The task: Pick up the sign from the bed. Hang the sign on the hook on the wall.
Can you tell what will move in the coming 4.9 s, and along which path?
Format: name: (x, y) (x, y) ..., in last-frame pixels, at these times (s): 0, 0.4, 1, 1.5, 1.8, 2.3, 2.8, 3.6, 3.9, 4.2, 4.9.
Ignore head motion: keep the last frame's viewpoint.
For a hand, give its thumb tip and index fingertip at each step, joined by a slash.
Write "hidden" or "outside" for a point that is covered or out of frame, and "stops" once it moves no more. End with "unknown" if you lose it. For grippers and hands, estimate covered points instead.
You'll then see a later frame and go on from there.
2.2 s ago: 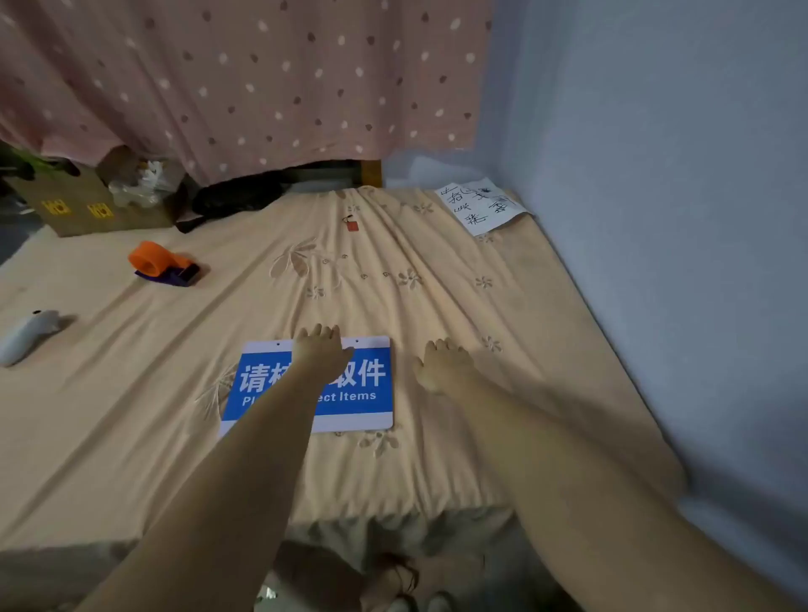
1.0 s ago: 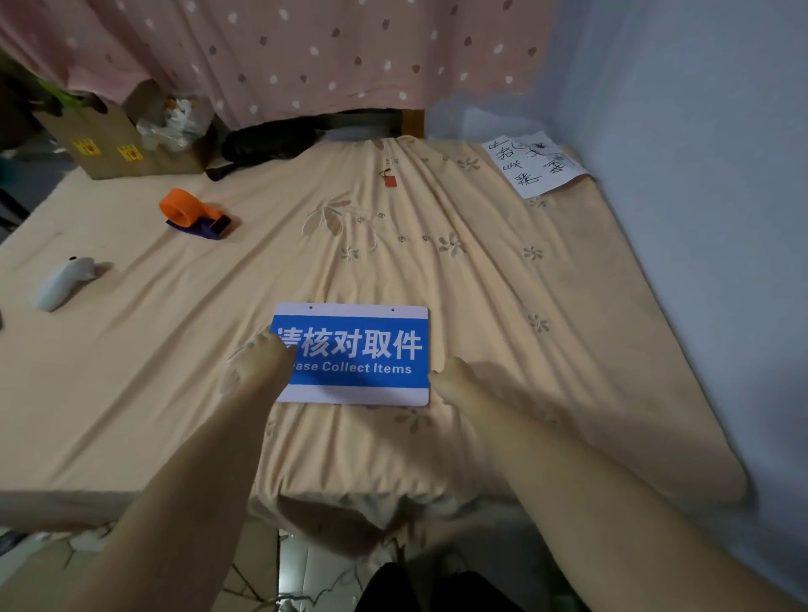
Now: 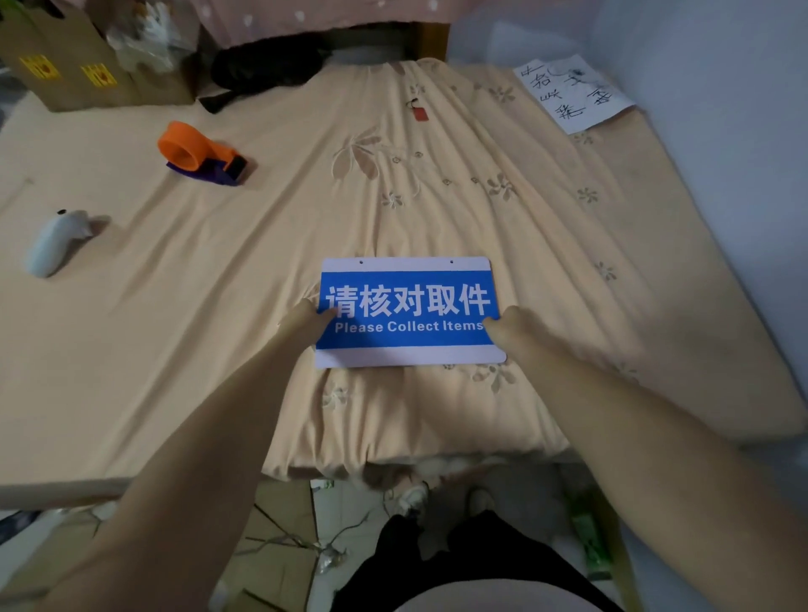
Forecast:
blue and white sign: (408, 312) (406, 309) (406, 289) (404, 226) (403, 176) (421, 90) (471, 76) (767, 96) outside outside outside
left hand: (336, 307)/(331, 319) (325, 321)/(324, 312) (323, 296)/(318, 286) (305, 241)/(292, 215) (286, 192)/(268, 163) (282, 113)/(256, 75) (323, 84)/(303, 38) (568, 83)/(561, 32) (677, 93)/(679, 37) (790, 115)/(797, 51) outside
right hand: (486, 319)/(497, 334) (496, 305)/(501, 329) (502, 302)/(506, 315) (507, 250)/(505, 236) (522, 198)/(518, 179) (556, 122)/(576, 87) (611, 121)/(635, 89) outside outside outside unknown

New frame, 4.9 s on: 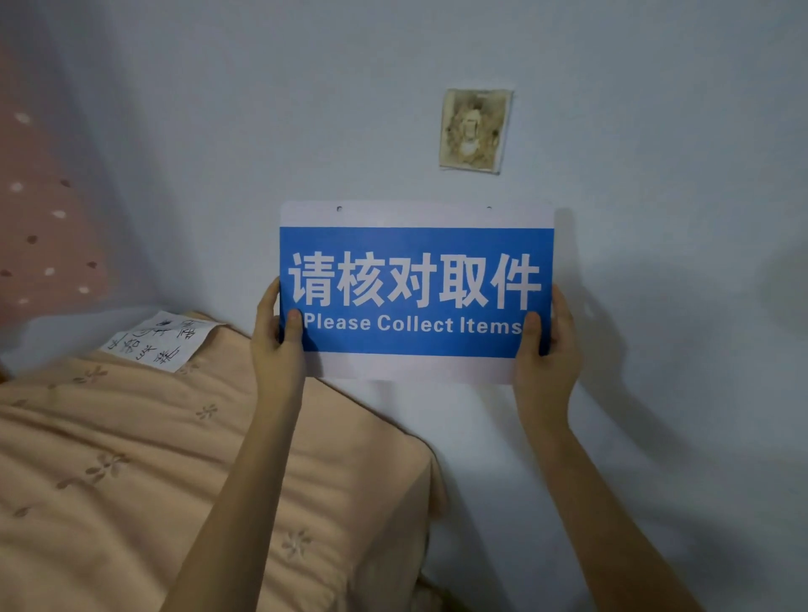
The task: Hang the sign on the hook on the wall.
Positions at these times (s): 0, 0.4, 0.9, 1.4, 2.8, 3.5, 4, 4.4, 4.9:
blue and white sign: (414, 290) (489, 269) (601, 207) (727, 144) outside outside outside outside outside
left hand: (292, 312)/(282, 278) (355, 283)/(344, 249) (437, 217)/(426, 176) (523, 156)/(508, 109) (589, 27)/outside (656, 6)/outside (654, 7)/outside (650, 12)/outside (645, 8)/outside
right hand: (535, 316)/(550, 289) (628, 307)/(649, 276) (777, 256)/outside outside outside outside outside outside outside

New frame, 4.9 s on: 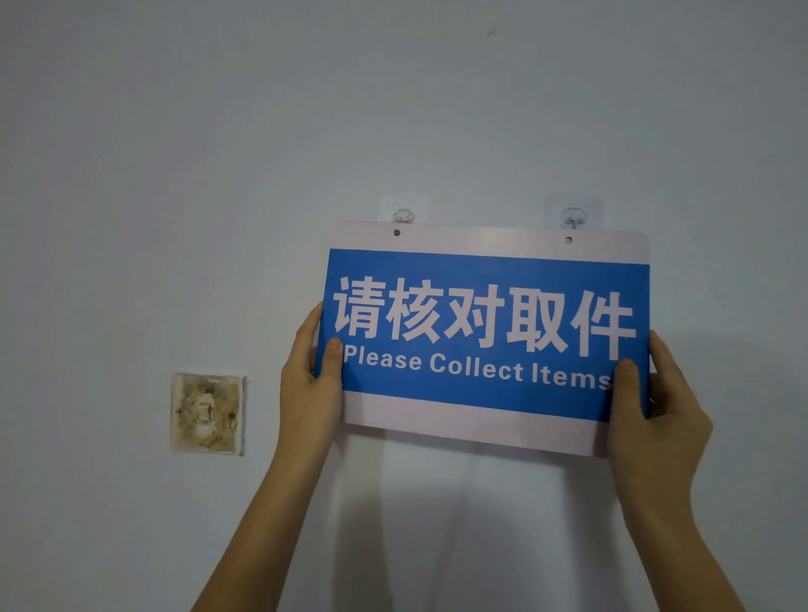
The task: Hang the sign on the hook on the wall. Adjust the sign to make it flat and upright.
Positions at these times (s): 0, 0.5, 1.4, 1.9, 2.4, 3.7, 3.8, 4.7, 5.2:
blue and white sign: (480, 333) (486, 338) (494, 331) (481, 339) (481, 340) (502, 329) (501, 330) (490, 335) (485, 337)
left hand: (333, 333)/(323, 298) (335, 335)/(320, 300) (346, 348)/(323, 311) (345, 350)/(325, 307) (346, 344)/(328, 301) (361, 347)/(339, 308) (362, 349)/(340, 307) (358, 346)/(337, 304) (356, 345)/(336, 302)
right hand: (633, 364)/(654, 327) (639, 364)/(662, 326) (656, 352)/(676, 311) (642, 363)/(662, 325) (639, 374)/(660, 339) (673, 347)/(691, 303) (669, 346)/(686, 305) (651, 360)/(668, 324) (639, 366)/(658, 332)

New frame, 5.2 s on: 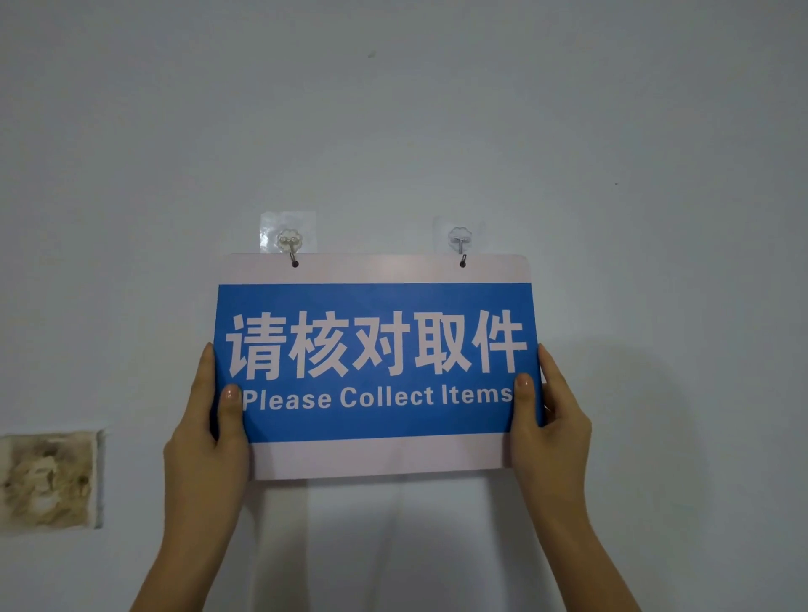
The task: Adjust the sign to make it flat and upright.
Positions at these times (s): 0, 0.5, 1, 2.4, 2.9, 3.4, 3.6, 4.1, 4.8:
left hand: (232, 382)/(210, 335) (236, 386)/(215, 339) (236, 386)/(209, 348) (226, 458)/(207, 402) (366, 328)/(349, 273) (345, 314)/(334, 268) (307, 296)/(280, 242) (282, 312)/(216, 266) (262, 399)/(214, 360)
right hand: (523, 378)/(539, 343) (519, 377)/(536, 343) (521, 374)/(535, 351) (516, 432)/(531, 404) (414, 329)/(408, 278) (435, 312)/(429, 281) (471, 295)/(494, 259) (508, 324)/(529, 297) (499, 406)/(528, 379)

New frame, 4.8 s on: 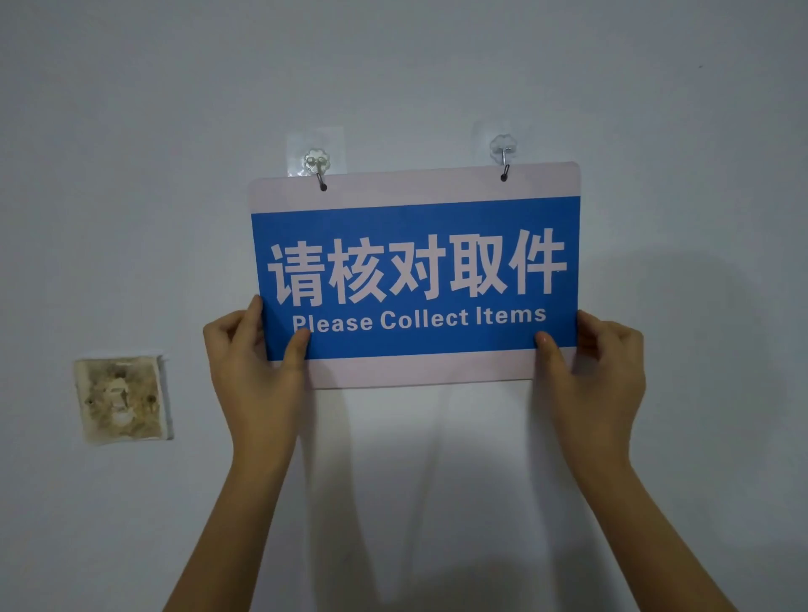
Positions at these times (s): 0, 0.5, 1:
left hand: (302, 326)/(254, 288) (290, 392)/(281, 335) (301, 411)/(281, 366)
right hand: (544, 333)/(577, 305) (524, 375)/(548, 331) (528, 396)/(551, 349)

